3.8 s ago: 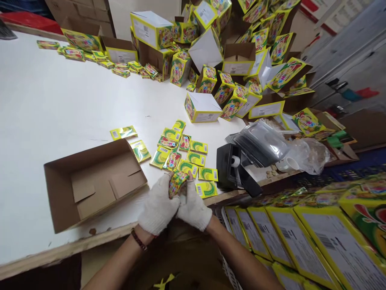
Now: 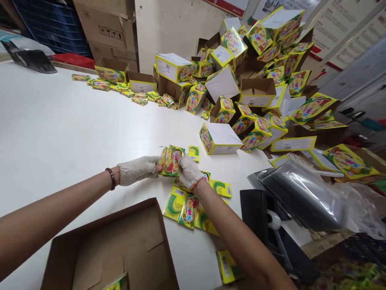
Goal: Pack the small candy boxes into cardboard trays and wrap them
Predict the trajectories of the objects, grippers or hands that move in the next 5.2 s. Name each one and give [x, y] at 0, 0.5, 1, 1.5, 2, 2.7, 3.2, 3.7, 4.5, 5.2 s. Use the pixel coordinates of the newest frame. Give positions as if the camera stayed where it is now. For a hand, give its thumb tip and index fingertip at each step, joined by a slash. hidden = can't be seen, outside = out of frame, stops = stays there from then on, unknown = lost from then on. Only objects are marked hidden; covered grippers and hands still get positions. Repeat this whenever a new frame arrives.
stack of yellow-green candy boxes: [171, 161] [132, 165] [130, 174] [81, 256] outside outside stops
stack of yellow-green candy boxes: hidden hidden hidden hidden hidden [182, 182] [157, 178] [158, 175] [156, 178] [157, 182]
left hand: [164, 168]/[172, 164] [131, 176]/[130, 156] [133, 181]/[135, 158] [18, 288]/[42, 284] outside [171, 186]/[169, 174] [156, 175]/[154, 176] [158, 174]/[156, 163] [145, 157]/[144, 167] [151, 189]/[151, 179]
right hand: [176, 148]/[174, 152] [134, 171]/[134, 152] [134, 184]/[138, 156] [108, 224]/[116, 210] [74, 286]/[88, 269] [186, 191]/[185, 181] [185, 155]/[193, 150] [161, 167]/[163, 169] [175, 193]/[167, 192] [159, 190]/[159, 173]

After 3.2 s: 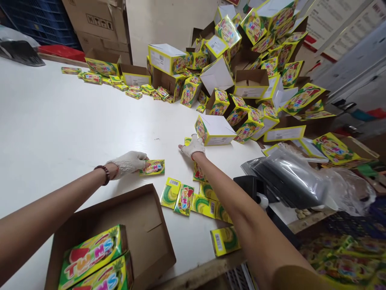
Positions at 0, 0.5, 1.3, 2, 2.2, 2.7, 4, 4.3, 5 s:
brown cardboard tray: [113, 242] [113, 242] [113, 242] [113, 242] [113, 242] [113, 242] [126, 263] [129, 255] [117, 257]
stack of yellow-green candy boxes: [92, 255] [92, 255] [92, 255] [92, 255] [92, 255] [92, 255] [97, 258] [104, 252] [97, 255]
stack of yellow-green candy boxes: [153, 168] [154, 164] [152, 167] [153, 171] [153, 168] hidden [117, 226] [117, 224] [103, 222]
left hand: [151, 164]/[150, 165] [153, 163]/[152, 153] [140, 147]/[139, 158] [147, 177]/[147, 168] [147, 175]/[146, 163] [107, 223]/[102, 227] [116, 273]/[123, 256] [124, 274]/[133, 253] [113, 276]/[122, 260]
right hand: [179, 146]/[188, 141] [156, 156]/[158, 159] [170, 180]/[163, 180] [155, 178]/[154, 162] [154, 180]/[151, 157] unknown

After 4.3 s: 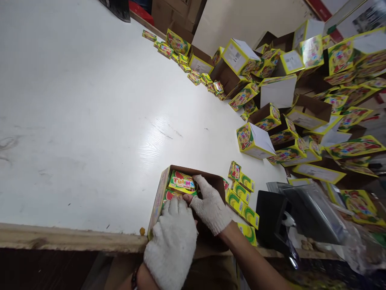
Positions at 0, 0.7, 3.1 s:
stack of yellow-green candy boxes: [183, 182] [176, 175] [176, 175]
left hand: [186, 219]/[187, 208] [187, 216]/[187, 209] [196, 247]/[189, 236]
right hand: [188, 194]/[191, 180] [187, 183]/[183, 181] [220, 209]/[218, 211]

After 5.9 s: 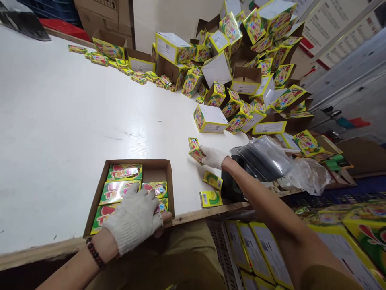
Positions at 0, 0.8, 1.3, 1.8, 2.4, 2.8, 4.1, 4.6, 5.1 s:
stack of yellow-green candy boxes: [185, 166] [144, 175] [144, 176] [148, 174] [170, 175] [170, 175] hidden hidden hidden
yellow-green candy box: [212, 180] [212, 180] [212, 180] [212, 180] [206, 174] [179, 177] [160, 174] hidden hidden
yellow-green candy box: [211, 198] [211, 198] [211, 198] [211, 198] [211, 198] [211, 198] [207, 199] [147, 184] hidden
left hand: [169, 210]/[154, 209] [169, 213]/[156, 209] [168, 210]/[160, 203] [166, 210]/[157, 209] [158, 182]/[155, 181] [135, 224]/[141, 218] [146, 205]/[147, 196] [148, 184]/[143, 171] [135, 207]/[135, 206]

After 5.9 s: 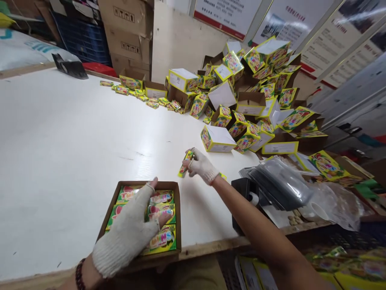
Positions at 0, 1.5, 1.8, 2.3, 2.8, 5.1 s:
yellow-green candy box: [186, 164] [155, 194] [157, 192] hidden hidden hidden
left hand: [162, 207]/[158, 183] [152, 233]/[151, 228] [146, 234]/[150, 226] [85, 277]/[95, 284] outside unknown
right hand: [182, 164]/[183, 157] [163, 211]/[163, 203] [161, 210]/[161, 198] [99, 256]/[98, 251] [107, 247]/[99, 256] unknown

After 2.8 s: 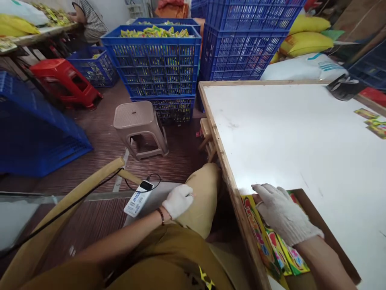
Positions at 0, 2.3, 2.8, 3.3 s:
small white device with black cable: [138, 198] [132, 153] [136, 144] [189, 136]
left hand: [194, 195]/[191, 200] [126, 159]/[121, 151] [129, 154]/[126, 144] [167, 190]/[168, 193]

